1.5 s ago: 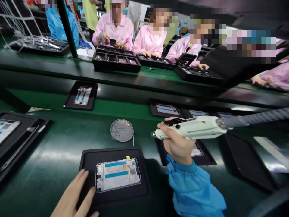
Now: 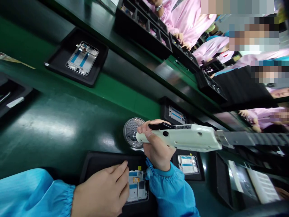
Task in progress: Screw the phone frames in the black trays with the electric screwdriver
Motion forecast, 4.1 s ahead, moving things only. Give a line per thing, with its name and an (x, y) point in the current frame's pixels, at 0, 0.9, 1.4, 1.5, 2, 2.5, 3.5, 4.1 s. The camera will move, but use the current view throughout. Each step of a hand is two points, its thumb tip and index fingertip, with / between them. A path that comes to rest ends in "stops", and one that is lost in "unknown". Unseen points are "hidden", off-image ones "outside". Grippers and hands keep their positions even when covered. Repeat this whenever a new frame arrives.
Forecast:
white electric screwdriver: (185, 137) (206, 209) (199, 215) (198, 215) outside outside outside outside
silver phone frame with blue strips: (131, 186) (131, 186) (131, 186) (131, 186) (132, 188) outside outside outside
left hand: (128, 207)/(129, 180) (125, 205)/(129, 179) (126, 205)/(129, 181) (125, 206)/(129, 181) (123, 206)/(128, 180) outside outside outside
right hand: (148, 131)/(155, 125) (157, 185)/(164, 175) (153, 186)/(159, 183) (153, 186)/(159, 184) (197, 183)/(215, 178) outside (286, 209)/outside (278, 203)/outside

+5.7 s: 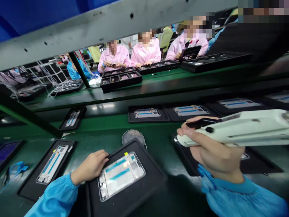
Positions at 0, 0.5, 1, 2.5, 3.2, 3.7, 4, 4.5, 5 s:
white electric screwdriver: hidden hidden hidden (212, 121) (215, 119) (217, 119) (207, 123) (147, 119) (133, 124)
black tray: (124, 180) (115, 116) (100, 115) stops
silver phone frame with blue strips: (121, 175) (114, 114) (99, 113) stops
black tray: (148, 114) (148, 114) (142, 114) (136, 183) (135, 186) stops
silver phone frame with blue strips: (147, 113) (147, 113) (141, 112) (123, 143) (123, 138) (126, 150) (134, 178) (134, 184) (134, 184)
left hand: (106, 157)/(108, 158) (108, 116)/(105, 114) (124, 122)/(122, 118) (111, 210)/(117, 206) (128, 133)/(118, 123) (124, 159)/(122, 133) (132, 195)/(144, 170) (127, 212)/(134, 177) (131, 211)/(135, 176)

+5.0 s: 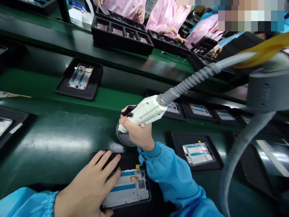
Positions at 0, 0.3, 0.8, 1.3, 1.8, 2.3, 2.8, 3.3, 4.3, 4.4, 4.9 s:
white electric screwdriver: (145, 112) (146, 112) (216, 135) (188, 198) (168, 191) (177, 189) (175, 197) (162, 191) (156, 199) (156, 199) (160, 194)
left hand: (112, 209)/(122, 170) (115, 210)/(122, 169) (118, 211)/(122, 168) (124, 205)/(124, 179) (124, 205)/(124, 185) (124, 205)/(126, 190) (124, 205)/(125, 188) (124, 203)/(128, 191) (124, 200)/(126, 191) (124, 200)/(126, 192) (127, 208)/(123, 187)
right hand: (121, 117)/(125, 111) (121, 117)/(126, 112) (150, 132)/(157, 122) (140, 178)/(141, 167) (136, 178)/(135, 168) (161, 177)/(168, 167) (146, 180)/(146, 168) (138, 177)/(137, 167) (135, 181)/(133, 172) (134, 181)/(133, 174) (131, 180)/(131, 177)

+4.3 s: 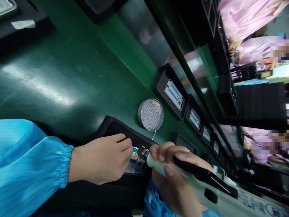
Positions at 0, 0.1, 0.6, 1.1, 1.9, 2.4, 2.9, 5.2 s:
white electric screwdriver: (217, 196) (216, 196) (221, 193) outside hidden outside outside hidden
silver phone frame with blue strips: (133, 162) (133, 162) (133, 162) (145, 183) (145, 192) (143, 189) (141, 188) (148, 195)
left hand: (122, 167)/(126, 161) (122, 167)/(125, 161) (122, 173)/(123, 157) (128, 193)/(138, 182) (127, 199)/(138, 190) (125, 191)/(140, 185) (126, 192)/(141, 186) (134, 214)/(135, 190)
right hand: (164, 163)/(180, 156) (162, 162)/(177, 159) (157, 160)/(170, 159) (283, 200)/outside outside outside outside unknown

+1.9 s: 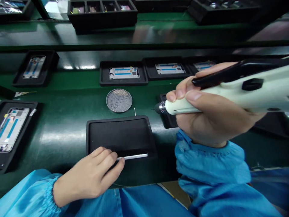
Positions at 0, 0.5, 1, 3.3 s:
white electric screwdriver: (239, 92) (256, 88) (262, 89) hidden
left hand: (114, 167)/(123, 159) (113, 163)/(127, 157) (116, 165)/(131, 158) (112, 171)/(121, 160)

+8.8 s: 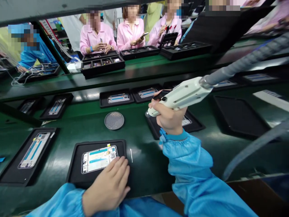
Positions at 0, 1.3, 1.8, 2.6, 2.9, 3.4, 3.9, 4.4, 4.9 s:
white electric screwdriver: (183, 96) (155, 103) (124, 103) (122, 107) (120, 112) (114, 124) (113, 125) (113, 125) (115, 128)
black tray: (98, 163) (109, 164) (115, 160) stops
silver phone frame with blue strips: (99, 159) (109, 157) (111, 148) stops
left hand: (125, 186)/(128, 168) (107, 173)/(106, 149) (119, 167)/(120, 148) (120, 166)/(122, 152) (119, 164)/(120, 150) stops
right hand: (152, 101)/(155, 97) (137, 108)/(142, 100) (116, 109)/(117, 105) (114, 112)/(116, 109) (116, 117)/(116, 111) (111, 131)/(108, 124) (111, 132)/(108, 126) (110, 132)/(108, 128) (110, 134)/(108, 131)

